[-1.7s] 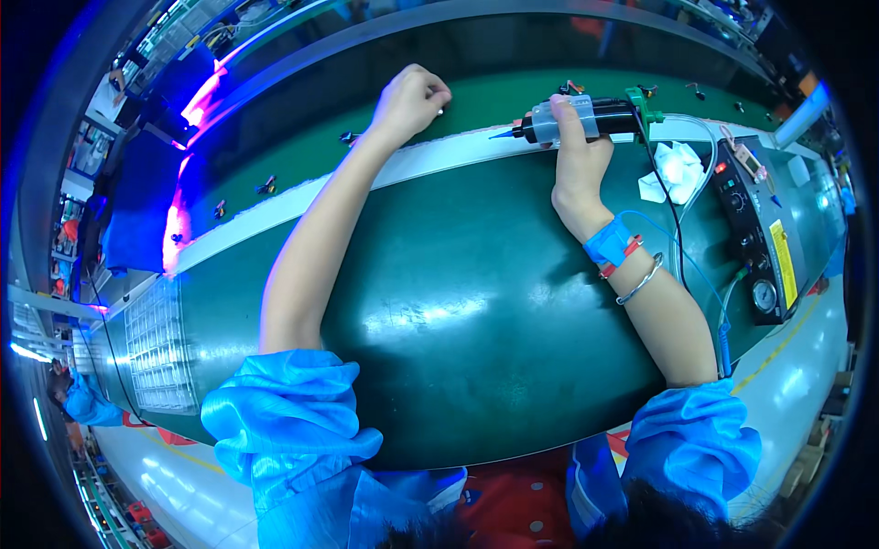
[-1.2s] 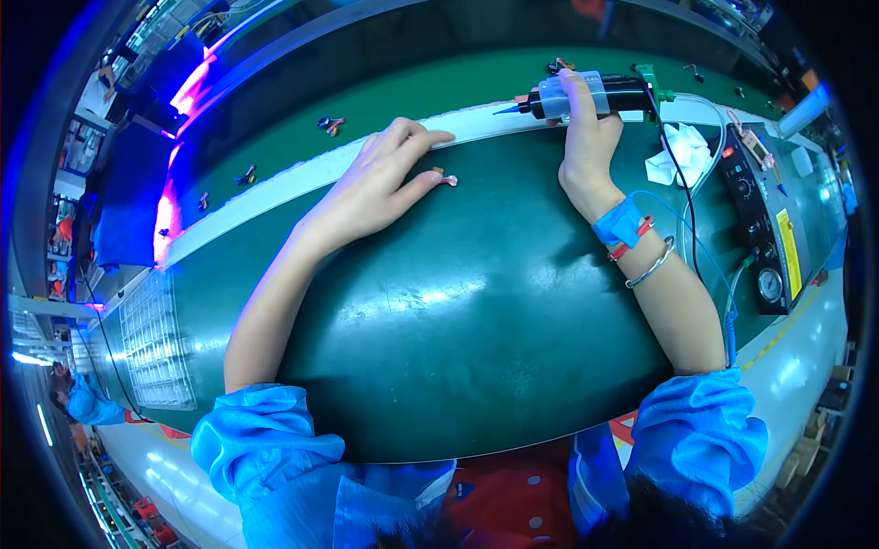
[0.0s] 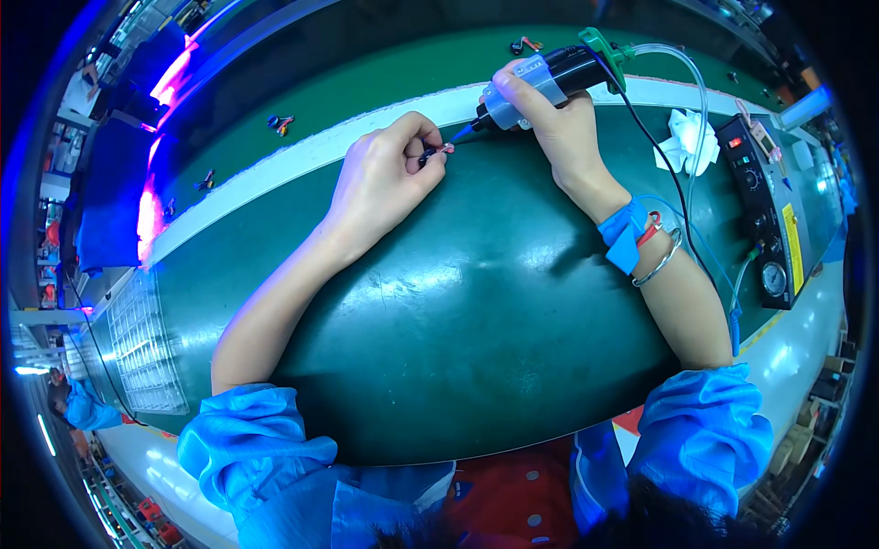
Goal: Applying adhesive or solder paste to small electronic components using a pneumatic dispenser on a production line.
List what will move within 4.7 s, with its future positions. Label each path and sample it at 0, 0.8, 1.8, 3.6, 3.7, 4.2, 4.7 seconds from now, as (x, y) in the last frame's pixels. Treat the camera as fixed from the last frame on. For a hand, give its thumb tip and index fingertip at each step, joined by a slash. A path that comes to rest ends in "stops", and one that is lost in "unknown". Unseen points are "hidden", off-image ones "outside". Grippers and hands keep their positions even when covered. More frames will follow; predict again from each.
black dispenser syringe with blue tip: (545, 82) (538, 82) (559, 80) (539, 81) (539, 83) (538, 83) (567, 76)
small wired electronic component: (434, 151) (431, 151) (346, 86) (287, 116) stops
small wired electronic component: (523, 45) (523, 45) (523, 45) (455, 168) (456, 170) (452, 171) (357, 80)
left hand: (435, 158)/(429, 152) (434, 157)/(431, 151) (349, 94)/(336, 74) (446, 168)/(440, 160) (447, 169)/(441, 161) (445, 171)/(439, 161) (368, 75)/(358, 62)
right hand: (501, 81)/(502, 71) (497, 85)/(500, 76) (521, 65)/(518, 62) (503, 84)/(501, 74) (504, 85)/(504, 77) (503, 86)/(503, 77) (537, 56)/(530, 60)

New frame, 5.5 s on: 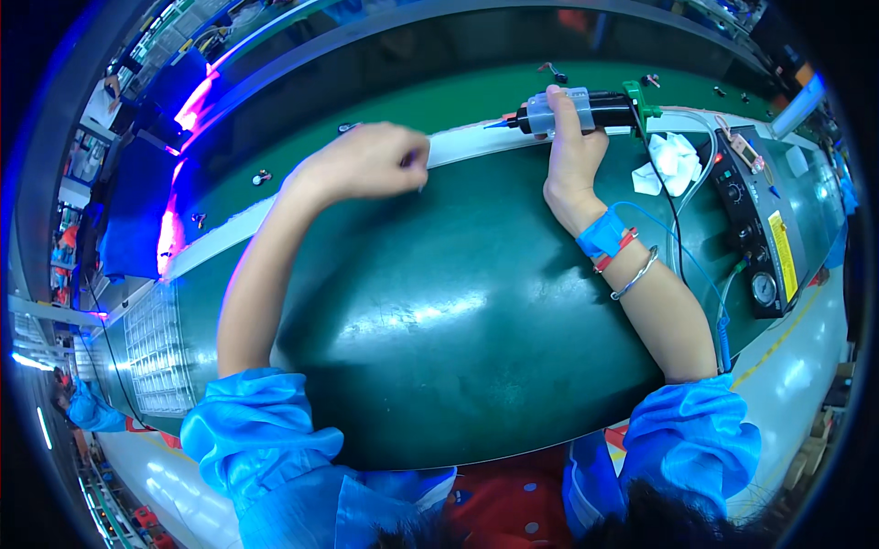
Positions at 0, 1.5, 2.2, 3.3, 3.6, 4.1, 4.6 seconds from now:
black dispenser syringe with blue tip: (577, 113) (566, 111) (565, 111) (565, 110) (533, 122) (505, 134) (505, 135)
small wired electronic component: (412, 165) (406, 213) (417, 228) (413, 250) (416, 230) stops
left hand: (417, 165)/(408, 159) (426, 206)/(431, 191) (417, 223)/(421, 212) (420, 244)/(413, 241) (433, 225)/(422, 219) stops
right hand: (555, 88)/(553, 92) (549, 90)/(547, 92) (543, 91)/(546, 91) (544, 90)/(550, 89) (508, 114)/(509, 108) (473, 143)/(472, 133) (472, 141)/(472, 132)

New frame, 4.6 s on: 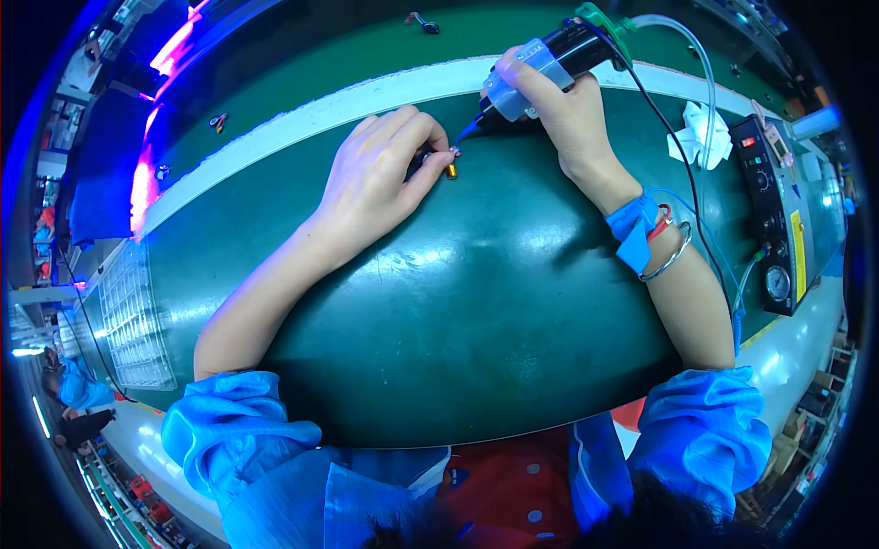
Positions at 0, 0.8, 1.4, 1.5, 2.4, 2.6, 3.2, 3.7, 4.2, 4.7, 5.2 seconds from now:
black dispenser syringe with blue tip: (544, 70) (565, 62) (592, 62) (586, 59) (559, 63) (559, 63) (571, 57) (584, 58) (603, 64) (569, 62) (548, 58)
small wired electronic component: (444, 161) (319, 50) stops
small wired electronic component: (423, 23) (423, 23) (466, 146) (468, 145) (467, 141) (466, 141) (465, 143) (307, 77) stops
small wired electronic component: outside outside outside outside outside outside outside outside (493, 31) (474, 137) (470, 137)
left hand: (444, 161)/(433, 152) (318, 21)/(314, 14) (431, 126)/(427, 124) (434, 138)/(433, 131) (447, 141)/(441, 130) (446, 140)/(441, 131) (444, 138)/(441, 128) (368, 31)/(361, 27) (449, 49)/(445, 43) (445, 147)/(444, 137) (444, 148)/(447, 138)
right hand: (506, 70)/(502, 62) (532, 50)/(528, 46) (567, 37)/(559, 39) (561, 38)/(554, 38) (522, 59)/(522, 55) (522, 60)/(522, 54) (539, 44)/(536, 44) (555, 38)/(545, 40) (567, 39)/(560, 42) (541, 47)/(536, 46) (504, 64)/(508, 58)

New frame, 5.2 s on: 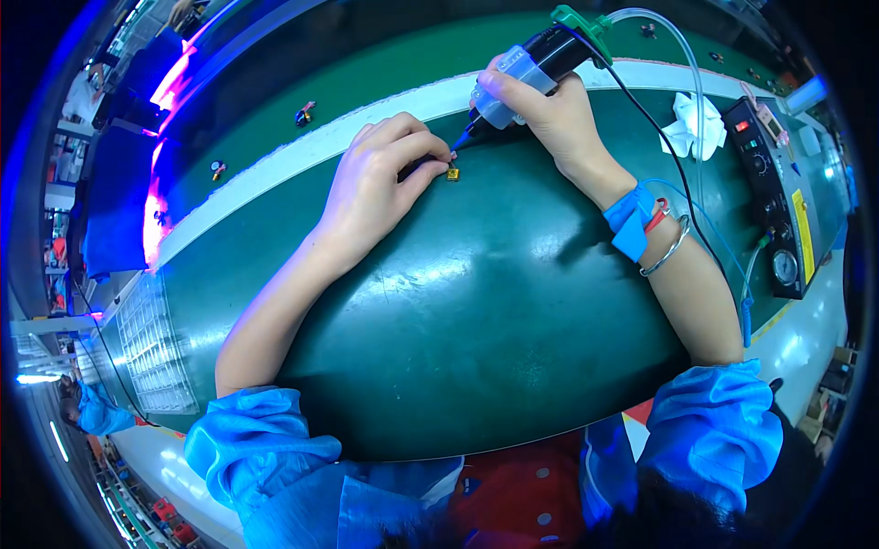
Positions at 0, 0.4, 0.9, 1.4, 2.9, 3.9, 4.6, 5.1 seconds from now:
black dispenser syringe with blue tip: (529, 71) (529, 74) (581, 61) (650, 57) (545, 65) (539, 68) (560, 64) (591, 53)
small wired electronic component: (450, 166) (451, 168) (386, 93) hidden (264, 140) stops
small wired electronic component: (648, 32) (648, 32) (648, 32) (648, 32) (449, 152) (453, 154) (326, 93) (326, 93)
left hand: (438, 170)/(440, 160) (439, 171)/(438, 162) (386, 96)/(374, 73) (440, 17)/(438, 1) (437, 143)/(422, 140) (441, 145)/(426, 147) (341, 71)/(341, 69) (527, 21)/outside
right hand: (487, 83)/(492, 75) (489, 86)/(494, 76) (552, 37)/(546, 41) (637, 26)/(633, 32) (512, 58)/(509, 60) (505, 64)/(506, 63) (535, 46)/(531, 50) (540, 43)/(537, 48)

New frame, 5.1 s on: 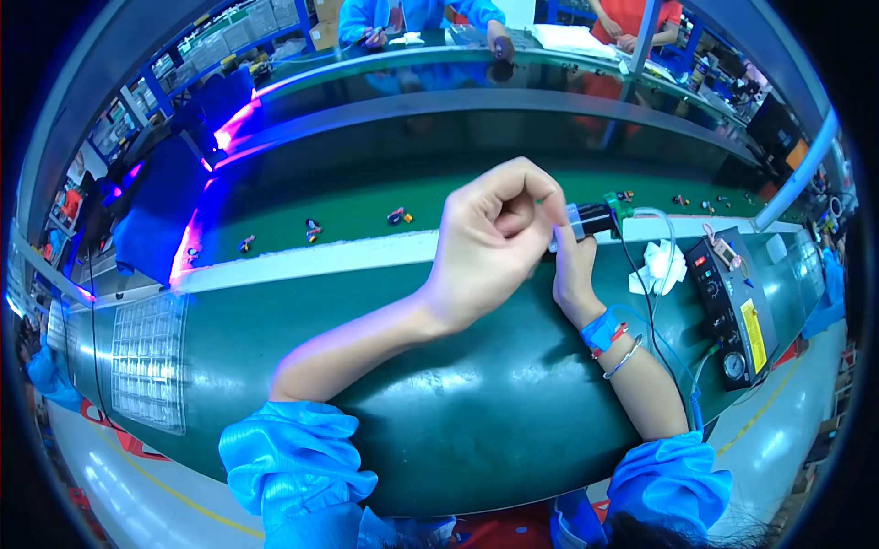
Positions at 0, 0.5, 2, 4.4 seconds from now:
black dispenser syringe with blue tip: (588, 220) (562, 226) (569, 226) (553, 235)
small wired electronic component: (618, 188) (618, 188) (618, 188) (477, 285)
right hand: (554, 211)/(551, 212) (546, 213)/(542, 213) (553, 214)/(549, 217) (526, 234)/(527, 226)

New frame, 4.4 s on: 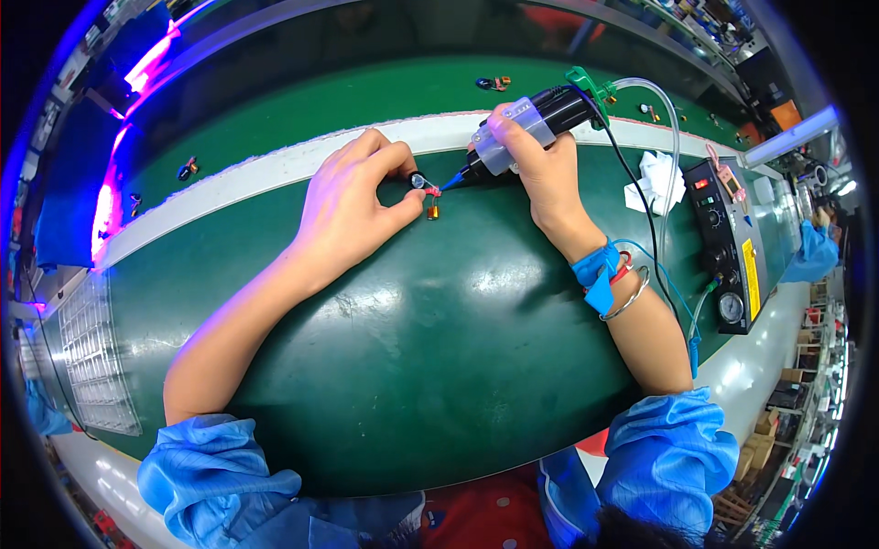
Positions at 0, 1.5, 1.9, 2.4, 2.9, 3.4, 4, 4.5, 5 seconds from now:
black dispenser syringe with blue tip: (530, 126) (581, 119) (582, 119) (552, 117) (533, 120) (532, 121) (560, 116) (600, 117) (599, 114)
small wired electronic component: (427, 194) (314, 109) stops
small wired electronic component: (492, 84) (436, 79) (431, 189) (429, 192) (437, 194) (434, 197) (363, 92) (334, 101) (334, 101)
small wired electronic component: (564, 87) (564, 87) (564, 87) (564, 87) (564, 87) (564, 87) (564, 87) (469, 85) (463, 190)
left hand: (414, 199)/(401, 178) (431, 85)/(427, 78) (415, 166)/(408, 157) (423, 184)/(418, 172) (427, 184)/(424, 173) (427, 185)/(423, 174) (359, 96)/(356, 80) (457, 94)/(454, 76) (434, 174)/(437, 153)
right hand: (494, 123)/(492, 114) (566, 89)/(560, 93) (575, 92)/(563, 90) (527, 102)/(522, 95) (500, 113)/(498, 106) (500, 113)/(499, 107) (546, 92)/(537, 93) (590, 88)/(587, 93) (591, 88)/(590, 90)

